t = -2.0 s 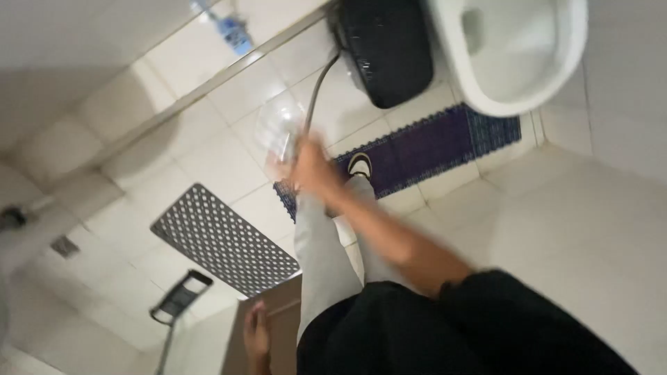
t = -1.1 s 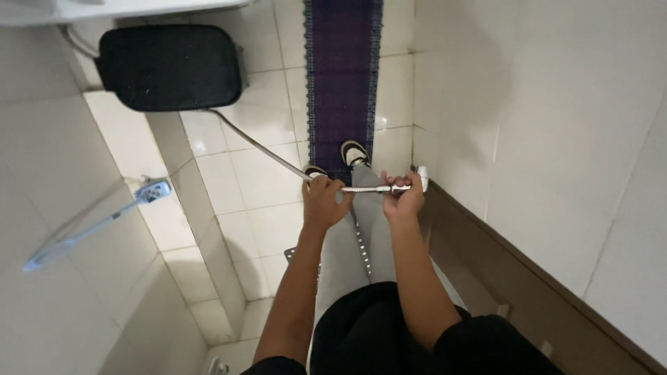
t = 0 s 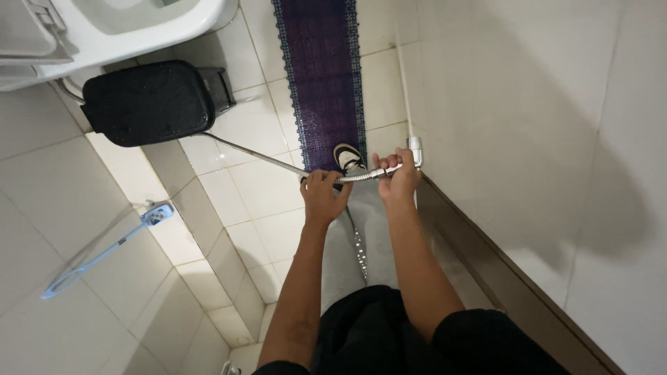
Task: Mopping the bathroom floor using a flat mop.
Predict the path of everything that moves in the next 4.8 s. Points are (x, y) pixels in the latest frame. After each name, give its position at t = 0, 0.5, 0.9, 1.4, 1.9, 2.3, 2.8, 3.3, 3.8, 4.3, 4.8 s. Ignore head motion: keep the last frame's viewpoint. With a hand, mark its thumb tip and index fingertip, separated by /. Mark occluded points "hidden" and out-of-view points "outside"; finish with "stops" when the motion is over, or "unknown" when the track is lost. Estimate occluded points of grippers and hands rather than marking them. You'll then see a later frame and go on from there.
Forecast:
chrome bidet sprayer with hose: (410, 159) (394, 146) (384, 136) (379, 134) (379, 133) (370, 132) (409, 161) (409, 136) (404, 126) (372, 117) (415, 155)
left hand: (350, 183)/(341, 179) (345, 187)/(337, 182) (341, 186)/(333, 180) (337, 185)/(330, 179) (337, 186)/(329, 180) (336, 189)/(330, 182) (350, 188)/(342, 181) (351, 172)/(346, 165) (349, 170)/(343, 161) (345, 172)/(342, 165) (351, 176)/(348, 168)
right hand: (399, 149)/(402, 160) (378, 140)/(381, 149) (368, 137)/(370, 144) (360, 136)/(365, 145) (363, 133)/(365, 142) (355, 135)/(356, 143) (397, 152)/(398, 162) (394, 129)/(395, 140) (385, 121)/(388, 125) (355, 121)/(357, 128) (404, 144)/(405, 153)

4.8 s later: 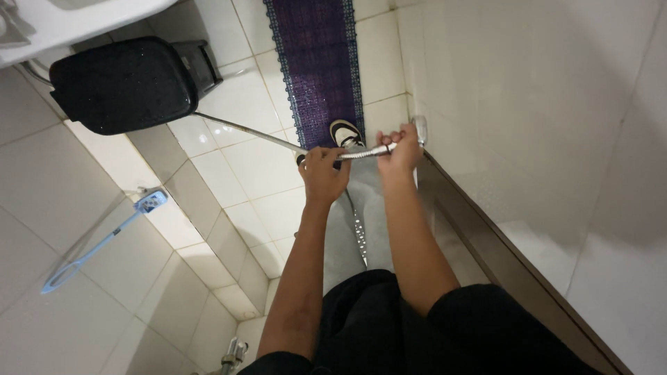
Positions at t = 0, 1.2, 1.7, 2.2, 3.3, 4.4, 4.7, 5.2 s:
chrome bidet sprayer with hose: (415, 136) (388, 126) (319, 130) (305, 139) (200, 277) outside outside (85, 315)
left hand: (347, 161)/(343, 153) (341, 175)/(340, 166) (305, 191)/(301, 183) (272, 213)/(256, 199) (422, 243)/(422, 234) (434, 247)/(433, 236) (440, 246)/(438, 235) (436, 238)/(433, 226)
right hand: (403, 125)/(404, 134) (373, 121)/(376, 131) (305, 134)/(314, 142) (287, 141)/(294, 146) (219, 275)/(207, 259) outside/(231, 371) outside (118, 318)/(112, 299)

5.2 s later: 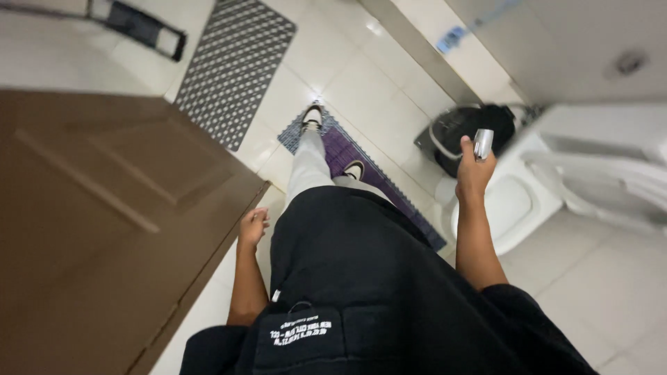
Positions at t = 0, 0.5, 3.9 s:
chrome bidet sprayer with hose: (483, 146) (500, 168) (649, 68)
left hand: (265, 211)/(268, 211) (260, 192)/(263, 194) (258, 223)/(257, 228)
right hand: (466, 137)/(469, 143) (486, 158)/(485, 162) (626, 84)/outside

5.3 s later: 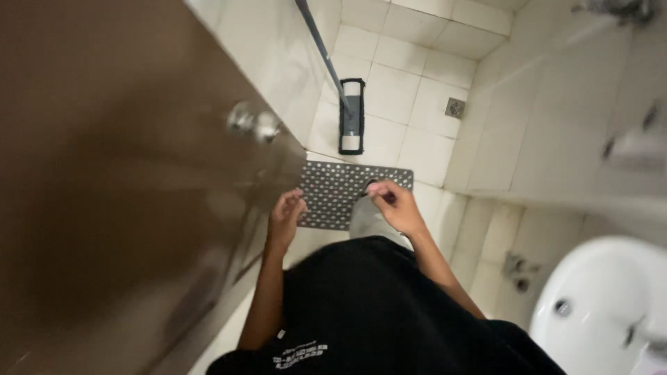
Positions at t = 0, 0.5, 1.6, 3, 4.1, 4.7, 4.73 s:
flat mop with gray handle: (351, 116) (351, 116) (357, 70) (364, 80) (403, 106) (397, 126) (397, 127)
left hand: (299, 201)/(300, 193) (330, 134)/(328, 129) (382, 145)/(381, 154) (386, 165)/(386, 175) (427, 194)/(427, 198) (426, 212)/(425, 215) (426, 212)/(425, 215)
right hand: (373, 197)/(372, 195) (323, 47)/(325, 18) (381, 164)/(378, 150) (388, 194)/(393, 185) (451, 154)/(444, 178) (465, 189)/(455, 209) (462, 189)/(456, 208)

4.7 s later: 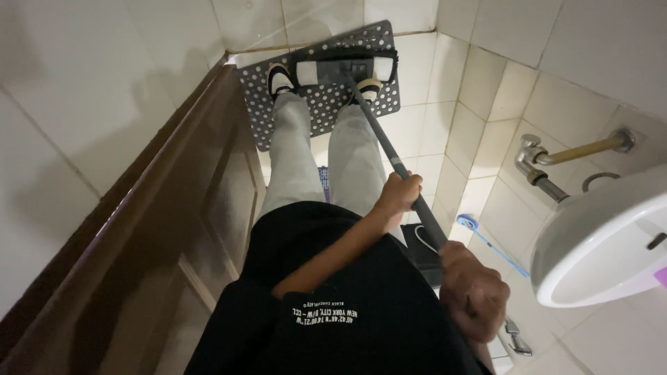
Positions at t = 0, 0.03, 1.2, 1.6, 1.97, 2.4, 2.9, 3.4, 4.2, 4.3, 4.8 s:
flat mop with gray handle: (345, 71) (345, 71) (356, 59) outside outside outside outside outside outside outside outside
left hand: (420, 179)/(419, 183) (419, 177)/(418, 182) (429, 168)/(428, 171) (388, 156)/(385, 153) (351, 120)/(348, 118) (323, 44)/(320, 46) (348, 30)/(318, 7) (404, 32)/(384, 1) (404, 99)/(395, 98) (395, 109)/(390, 113) (384, 109)/(381, 109)
right hand: (471, 287)/(458, 301) (467, 286)/(459, 298) (480, 258)/(486, 283) (430, 289)/(413, 260) (367, 199)/(359, 189) (348, 129)/(336, 126) (359, 96)/(365, 107) (399, 107)/(401, 119) (389, 196)/(384, 185) (387, 208)/(382, 195) (392, 192)/(384, 187)

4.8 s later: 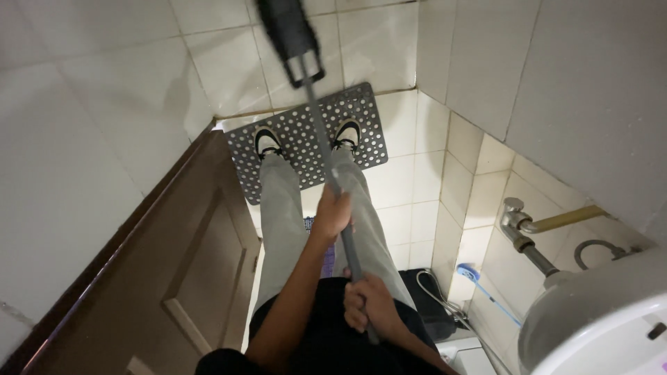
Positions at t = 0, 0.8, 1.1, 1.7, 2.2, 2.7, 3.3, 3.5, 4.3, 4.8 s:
flat mop with gray handle: (290, 28) (344, 12) (299, 24) (401, 24) (408, 33) (388, 18) (386, 23) (396, 28) outside (393, 21)
left hand: (346, 192)/(344, 190) (375, 215)/(371, 209) (361, 193)/(355, 188) (427, 191)/(416, 193) (416, 143)/(408, 145) (416, 208)/(408, 203) (403, 170)/(393, 168) (404, 136)/(396, 134) (352, 135)/(345, 136) (408, 122)/(394, 115)
right hand: (352, 284)/(345, 277) (360, 332)/(359, 314) (369, 286)/(361, 277) (409, 276)/(410, 268) (404, 226)/(412, 205) (411, 301)/(414, 271) (393, 250)/(392, 233) (386, 218)/(388, 197) (366, 225)/(352, 214) (419, 204)/(401, 173)

